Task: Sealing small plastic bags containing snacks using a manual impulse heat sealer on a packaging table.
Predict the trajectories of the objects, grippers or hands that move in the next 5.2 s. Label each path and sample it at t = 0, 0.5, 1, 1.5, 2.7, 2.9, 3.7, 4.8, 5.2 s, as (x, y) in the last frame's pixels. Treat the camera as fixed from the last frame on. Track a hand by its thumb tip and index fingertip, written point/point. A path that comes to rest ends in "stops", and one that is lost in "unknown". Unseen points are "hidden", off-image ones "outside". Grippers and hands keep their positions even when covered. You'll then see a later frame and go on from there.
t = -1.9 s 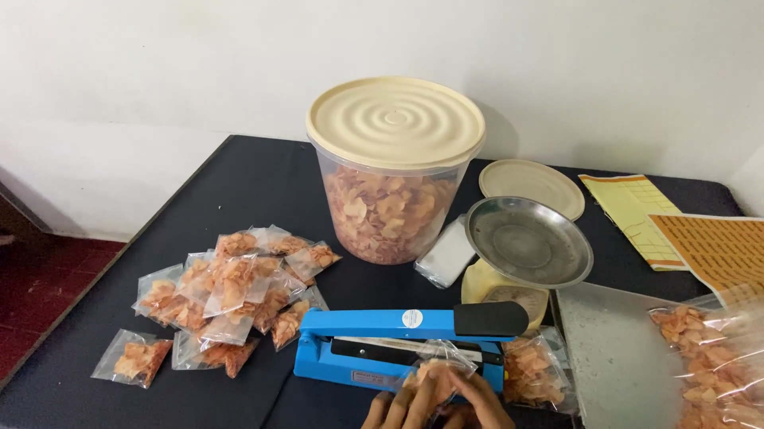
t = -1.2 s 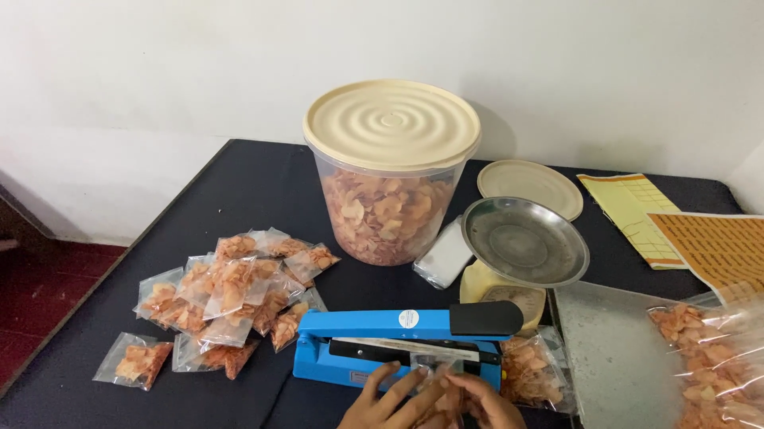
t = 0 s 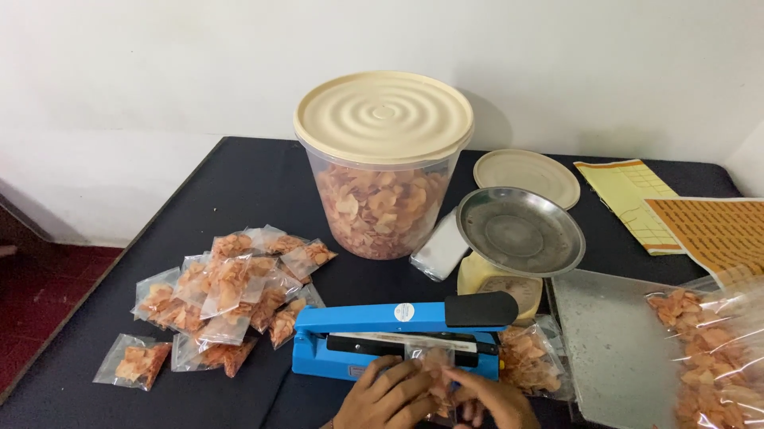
right hand: (452, 407)/(449, 366) (508, 401)/(532, 336) (495, 369)/(505, 323) (493, 359)/(497, 327) (489, 363)/(493, 336) (487, 367)/(492, 337) (473, 370)/(496, 338) (487, 370)/(512, 335) (464, 381)/(465, 358)

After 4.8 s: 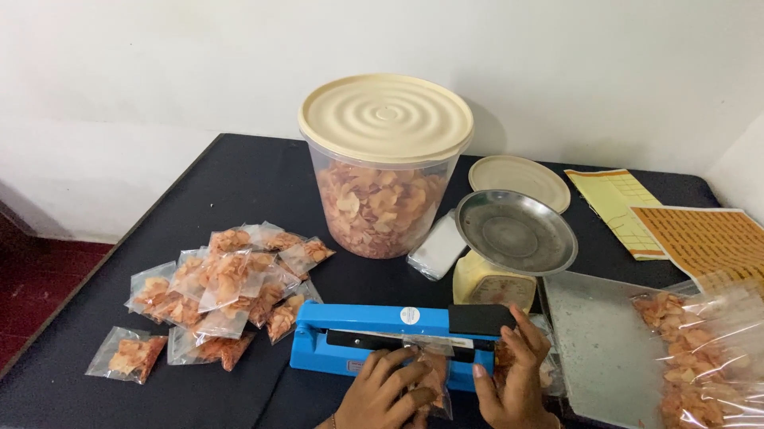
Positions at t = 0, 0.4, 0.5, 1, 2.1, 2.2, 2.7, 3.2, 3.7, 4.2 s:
left hand: (435, 413)/(435, 391) (439, 403)/(435, 387) (439, 404)/(433, 387) (434, 396)/(429, 387) (429, 397)/(430, 388) (429, 395)/(430, 389) (429, 395)/(432, 388) (429, 394)/(431, 389) (430, 406)/(430, 391) (429, 405)/(428, 385)
right hand: (480, 363)/(504, 329) (457, 376)/(458, 353) (450, 372)/(455, 344) (445, 361)/(448, 353) (445, 358)/(446, 357) (445, 358)/(446, 356) (453, 361)/(454, 328) (452, 362)/(443, 331) (452, 368)/(442, 338) (450, 378)/(444, 343)

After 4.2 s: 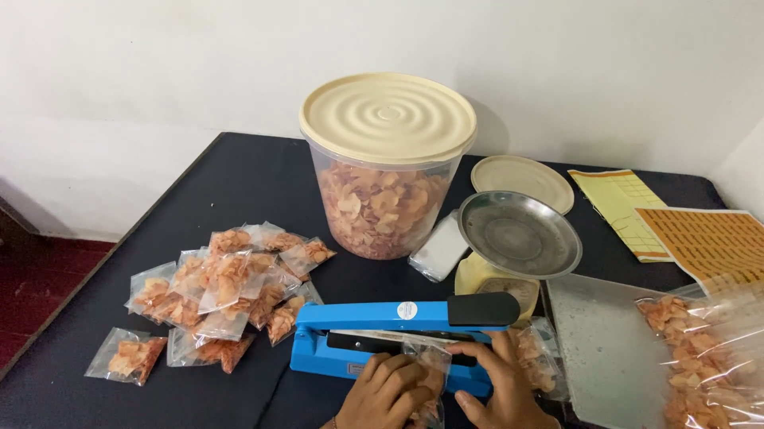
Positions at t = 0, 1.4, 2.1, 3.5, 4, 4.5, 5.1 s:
small clear bag of chips: (425, 383) (442, 395) (440, 403) (449, 411) (460, 409) (555, 324) (523, 339)
left hand: (433, 409)/(433, 388) (435, 427)/(450, 423) (446, 401)/(443, 373) (446, 401)/(444, 395) (451, 419)/(442, 381) outside outside
right hand: (455, 381)/(448, 344) (469, 392)/(468, 378) (468, 390)/(475, 386) (461, 399)/(459, 398) (480, 399)/(482, 400) (596, 314)/(595, 318) (539, 314)/(546, 330)

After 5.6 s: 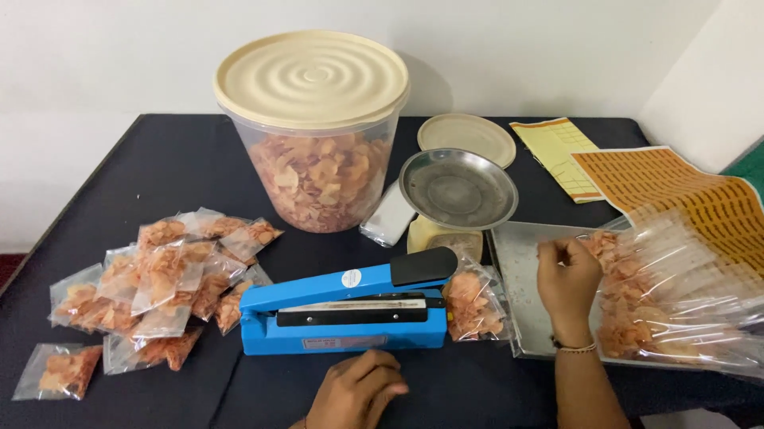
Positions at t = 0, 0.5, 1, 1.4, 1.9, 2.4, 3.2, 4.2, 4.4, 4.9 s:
small clear bag of chips: hidden hidden (669, 346) (663, 348) (495, 384) (380, 366) (391, 355) (394, 351) (394, 356) (395, 360)
left hand: (402, 384)/(399, 384) (406, 387)/(403, 374) (406, 390)/(407, 371) (406, 394)/(408, 373) (406, 393)/(409, 359) (369, 341)/(369, 356) (370, 344)/(373, 358) (399, 370)/(392, 336) (402, 375)/(394, 341) (383, 364)/(369, 341)
right hand: (545, 246)/(540, 258) (619, 282)/(616, 279) (670, 347)/(660, 353) (671, 343)/(666, 349) (523, 376)/(516, 376) (394, 359)/(391, 364) (419, 348)/(422, 364) (421, 340)/(422, 356) (423, 342)/(428, 362) (419, 349)/(428, 368)

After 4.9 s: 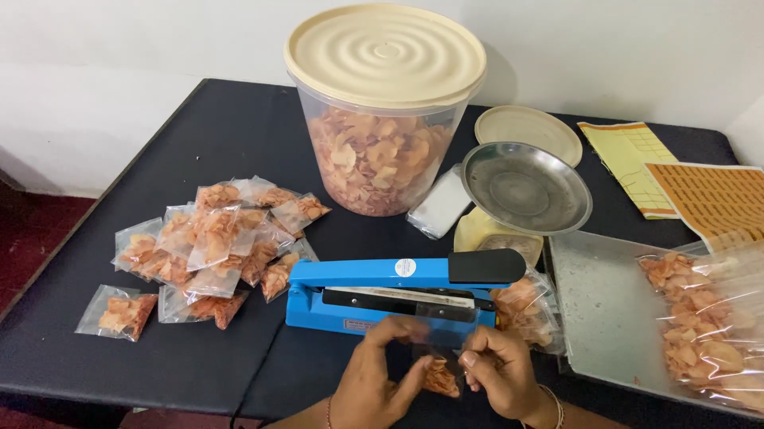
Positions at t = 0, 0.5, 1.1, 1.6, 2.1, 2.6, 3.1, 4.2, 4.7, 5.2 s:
small clear bag of chips: (439, 356) (436, 340) (431, 342) (425, 351) (423, 356) (428, 343) (433, 334) (427, 325) stops
left hand: (429, 359)/(417, 333) (427, 344)/(424, 334) (424, 340)/(421, 339) (418, 335)/(410, 320) (416, 331)/(394, 332) (423, 341)/(411, 330) (439, 371)/(446, 357) (438, 366)/(448, 346) stops
right hand: (465, 349)/(471, 369) (460, 353)/(465, 350) (451, 346)/(458, 325) (452, 341)/(459, 333) (457, 338)/(461, 334) (460, 330)/(452, 322) (460, 323)/(454, 310) (460, 329)/(454, 301) (482, 321)/(473, 317) (464, 271)/(463, 260)

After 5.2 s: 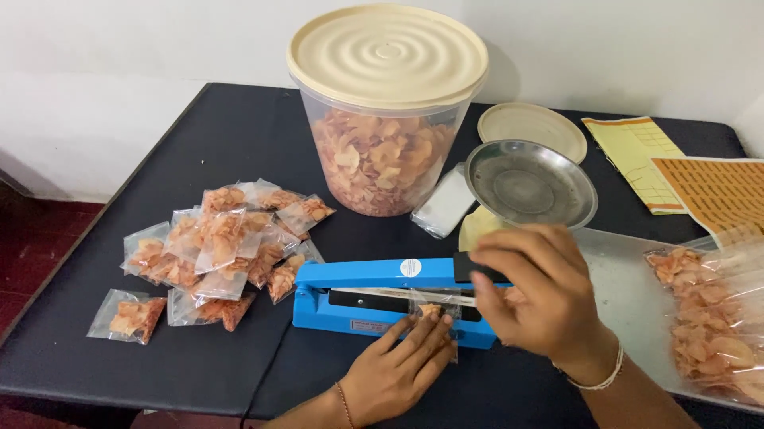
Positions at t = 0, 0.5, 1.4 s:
right hand: (475, 272)/(473, 260) (449, 273)/(458, 264) (466, 328)/(465, 316)

